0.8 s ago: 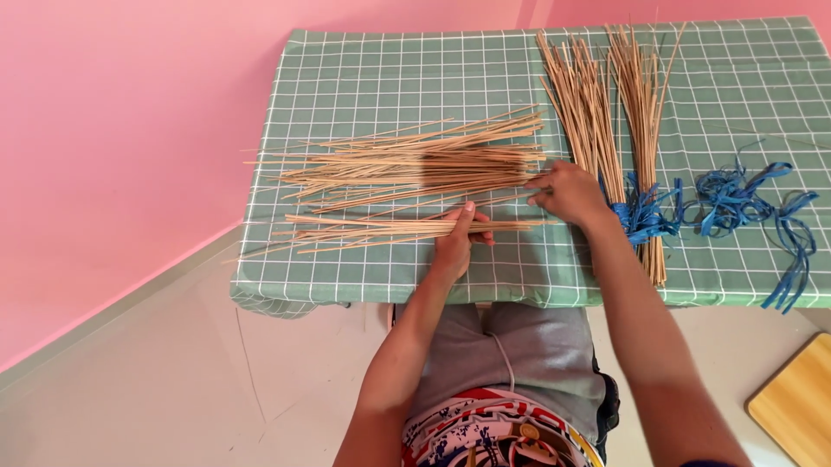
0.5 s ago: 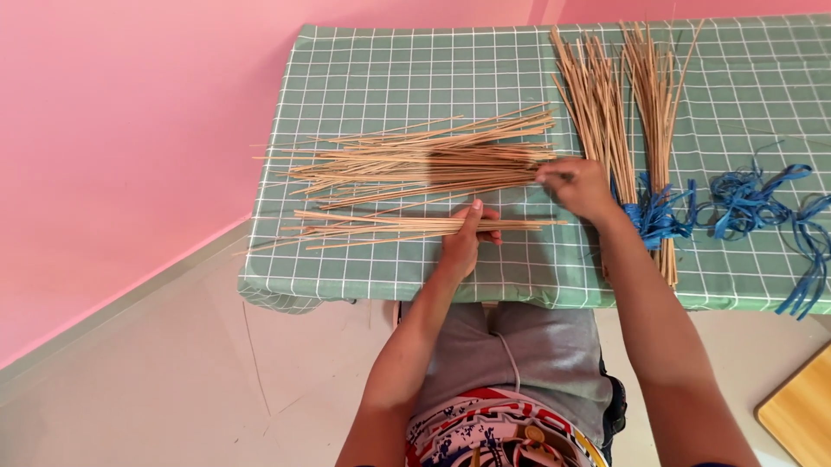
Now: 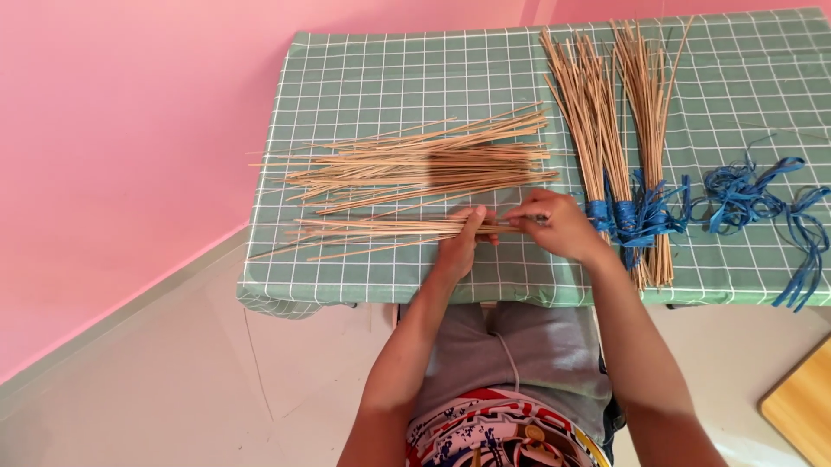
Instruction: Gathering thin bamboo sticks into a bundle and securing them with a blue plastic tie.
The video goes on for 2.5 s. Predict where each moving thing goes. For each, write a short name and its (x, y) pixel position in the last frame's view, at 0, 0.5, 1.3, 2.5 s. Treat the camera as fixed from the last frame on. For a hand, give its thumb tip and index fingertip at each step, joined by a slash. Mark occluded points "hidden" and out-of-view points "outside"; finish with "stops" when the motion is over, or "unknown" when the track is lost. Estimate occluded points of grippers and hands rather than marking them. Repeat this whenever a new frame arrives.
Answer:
left hand: (482, 208)/(493, 215) (459, 198)/(477, 214) stops
right hand: (513, 222)/(508, 217) (577, 241)/(640, 204) (520, 230)/(534, 230) (644, 216)/(639, 239)

